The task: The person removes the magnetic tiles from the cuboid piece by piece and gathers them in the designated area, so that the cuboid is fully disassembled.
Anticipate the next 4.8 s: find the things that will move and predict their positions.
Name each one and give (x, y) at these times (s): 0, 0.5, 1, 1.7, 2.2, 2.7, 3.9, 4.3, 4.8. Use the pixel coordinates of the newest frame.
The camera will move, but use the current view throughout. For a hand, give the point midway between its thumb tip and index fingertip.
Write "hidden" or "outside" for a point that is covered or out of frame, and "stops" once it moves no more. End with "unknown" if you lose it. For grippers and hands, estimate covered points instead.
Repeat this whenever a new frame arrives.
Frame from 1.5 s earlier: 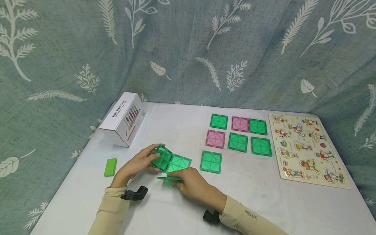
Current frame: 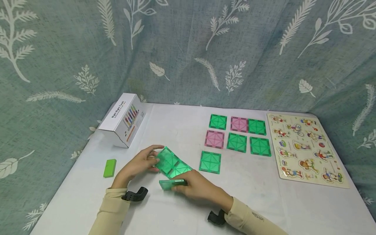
green square magnetic tile: (172, 184) (174, 190) (196, 182) (233, 164) (239, 163) (239, 166) stops
right hand: (164, 187) (166, 195) (186, 184) (221, 163) (230, 161) (228, 169) (226, 170) (220, 167) (193, 166)

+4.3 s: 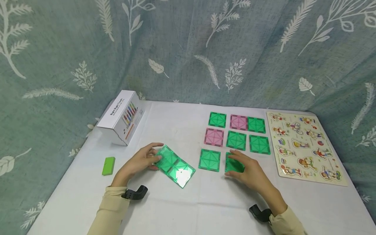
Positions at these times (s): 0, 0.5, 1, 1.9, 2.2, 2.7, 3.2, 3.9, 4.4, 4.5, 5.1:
green square magnetic tile: (166, 159) (165, 160) (166, 162) (164, 166) (164, 166) (162, 167) stops
left hand: (156, 151) (157, 151) (158, 154) (158, 158) (158, 159) (156, 160) (154, 162) stops
right hand: (219, 165) (193, 165) (174, 171) (172, 173) stops

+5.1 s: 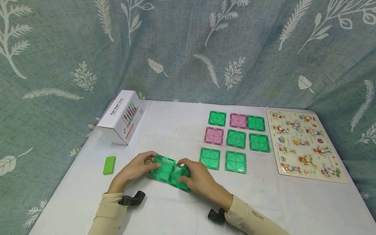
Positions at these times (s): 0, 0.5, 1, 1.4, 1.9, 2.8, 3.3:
green square magnetic tile: (181, 178) (184, 181) (205, 181) (231, 170) (263, 166) stops
green square magnetic tile: (162, 168) (161, 167) (163, 168) (176, 175) (193, 183) (202, 184) (202, 186)
left hand: (153, 162) (153, 162) (156, 159) (167, 167) (183, 173) (193, 181) (193, 186)
right hand: (170, 171) (173, 177) (195, 169) (225, 159) (257, 153) (258, 156) (259, 156)

